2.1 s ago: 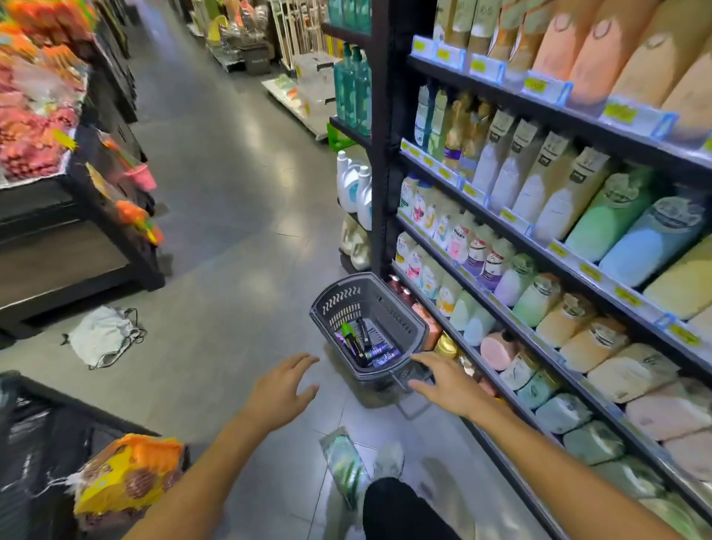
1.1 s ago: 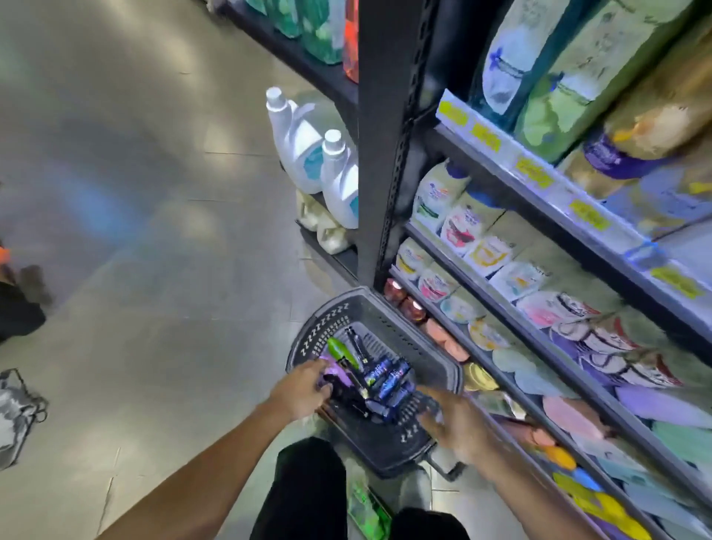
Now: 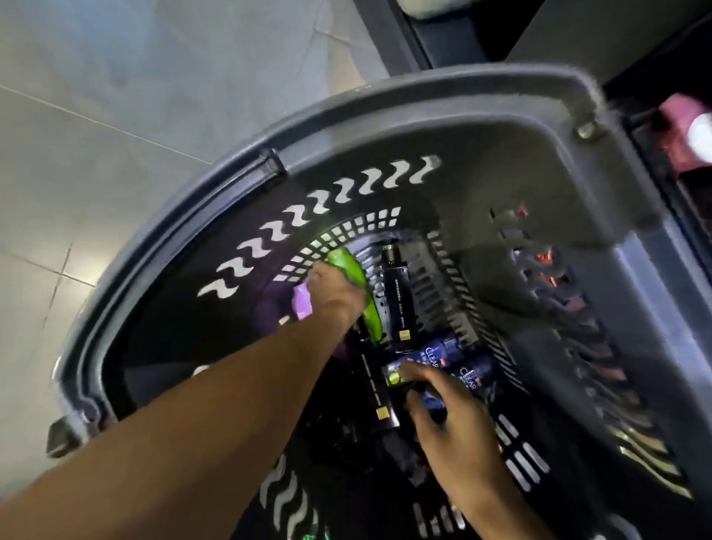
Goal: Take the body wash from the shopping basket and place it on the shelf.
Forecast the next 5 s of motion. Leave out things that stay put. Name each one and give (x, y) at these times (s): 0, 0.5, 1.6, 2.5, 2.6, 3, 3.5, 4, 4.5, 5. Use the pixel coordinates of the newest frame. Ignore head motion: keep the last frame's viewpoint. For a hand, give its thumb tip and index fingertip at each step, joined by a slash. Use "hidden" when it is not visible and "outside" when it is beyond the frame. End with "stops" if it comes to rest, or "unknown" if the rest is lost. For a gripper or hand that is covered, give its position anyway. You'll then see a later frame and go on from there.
green body wash bottle: (356, 284) (350, 289) (292, 316) hidden hidden hidden hidden hidden hidden hidden
left hand: (361, 286)/(323, 270) (364, 304)/(337, 271) (317, 330)/(291, 304) unknown
right hand: (408, 397)/(399, 367) (416, 364)/(406, 333) (314, 312)/(318, 324) unknown

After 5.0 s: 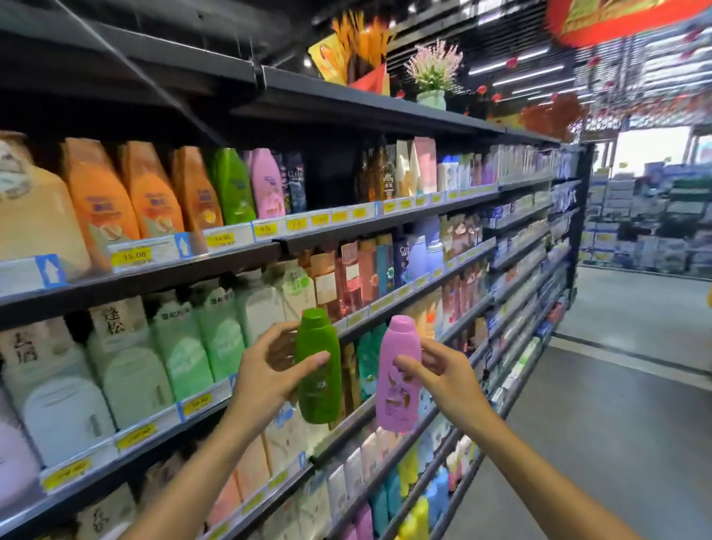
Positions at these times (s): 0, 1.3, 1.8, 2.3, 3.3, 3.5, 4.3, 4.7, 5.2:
green body wash bottle: (318, 367) (269, 163) (254, 178) (250, 183) (240, 185) stops
pink body wash bottle: (398, 374) (332, 217) (342, 204) (338, 210) (325, 210) (326, 192) (278, 183) stops
left hand: (326, 360)/(312, 330) (282, 165)/(263, 125) (267, 176)/(246, 145) (272, 197)/(237, 156) (263, 207)/(228, 188) (251, 197)/(227, 173) (223, 228)/(214, 228) stops
right hand: (400, 361)/(397, 343) (335, 206)/(328, 196) (346, 193)/(338, 179) (344, 199)/(335, 184) (331, 197)/(323, 183) (335, 180)/(326, 165) (284, 174)/(273, 172) (288, 195)/(287, 198) (287, 203)/(283, 207)

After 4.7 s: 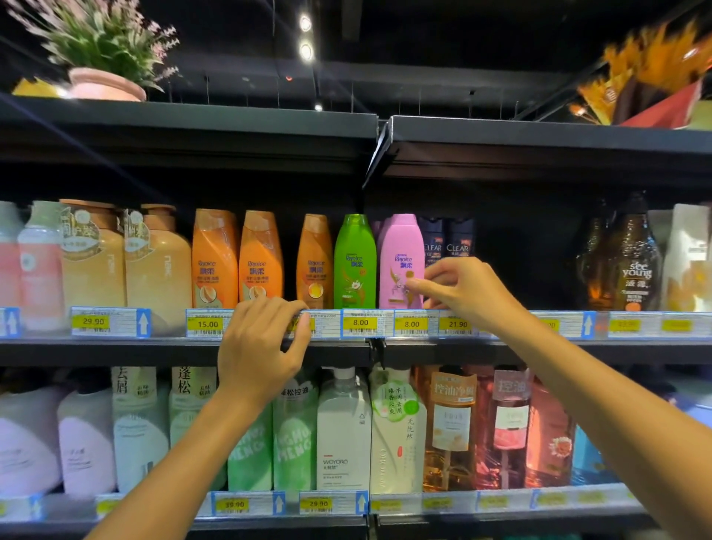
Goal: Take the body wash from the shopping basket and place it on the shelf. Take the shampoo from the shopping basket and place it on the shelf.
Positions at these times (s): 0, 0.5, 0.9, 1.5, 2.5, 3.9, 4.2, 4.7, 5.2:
left hand: (303, 313)/(300, 309) (302, 314)/(299, 309) (302, 317)/(300, 308) (230, 418)/(233, 381) unknown
right hand: (409, 282)/(417, 283) (409, 291)/(410, 294) (409, 290)/(425, 283) (364, 460)/(352, 422) unknown

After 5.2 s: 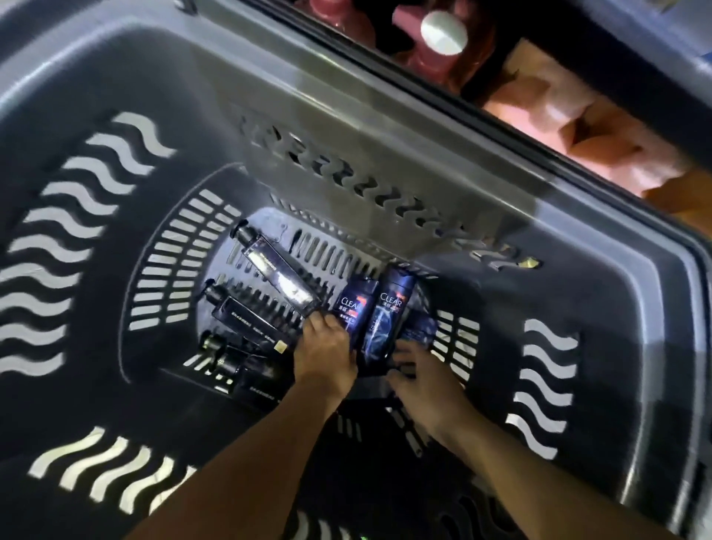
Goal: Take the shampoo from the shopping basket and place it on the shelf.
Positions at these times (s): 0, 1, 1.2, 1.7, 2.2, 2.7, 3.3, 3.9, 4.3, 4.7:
navy Clear shampoo bottle with lime label: (352, 310) (260, 299) (235, 304) hidden hidden hidden hidden hidden hidden hidden
dark Clear shampoo bottle with blue label: (386, 315) (374, 314) (361, 318) hidden hidden hidden hidden hidden hidden hidden
left hand: (355, 347)/(324, 315) (268, 365)/(248, 310) (244, 390)/(228, 315) unknown
right hand: (391, 371)/(388, 342) (347, 324)/(385, 303) (327, 343)/(370, 301) unknown

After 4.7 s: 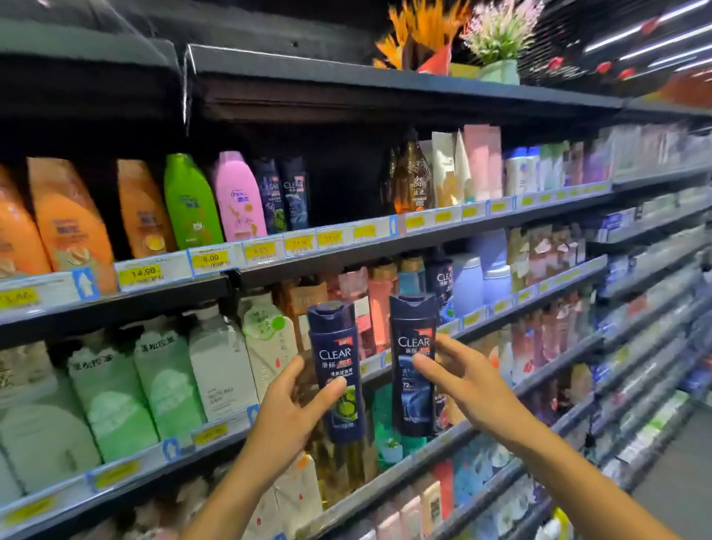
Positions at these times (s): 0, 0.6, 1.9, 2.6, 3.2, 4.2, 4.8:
navy Clear shampoo bottle with lime label: (337, 372) (329, 269) (325, 180) (299, 191) (284, 202) (283, 194) (283, 194)
dark Clear shampoo bottle with blue label: (414, 364) (404, 257) (422, 169) (403, 185) (398, 187) (323, 185) (318, 193)
left hand: (343, 383)/(331, 351) (338, 284)/(317, 254) (318, 194)/(322, 138) (299, 205)/(280, 171) (286, 205)/(275, 149) (274, 245)/(265, 238) (273, 248)/(262, 238)
right hand: (417, 362)/(407, 344) (401, 259)/(386, 245) (417, 177)/(401, 164) (399, 193)/(386, 178) (395, 193)/(380, 180) (321, 186)/(315, 179) (321, 208)/(324, 211)

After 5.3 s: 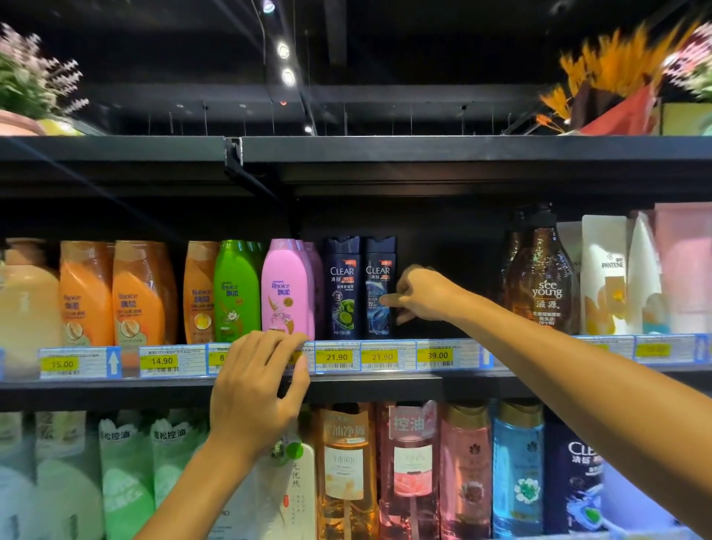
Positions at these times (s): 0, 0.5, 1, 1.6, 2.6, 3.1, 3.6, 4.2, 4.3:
left hand: (302, 357)/(300, 340) (300, 357)/(299, 342) (301, 359)/(301, 342) outside/(9, 491) unknown
right hand: (381, 301)/(391, 301) (384, 301)/(393, 303) (386, 304)/(403, 308) (167, 517)/(168, 449) unknown

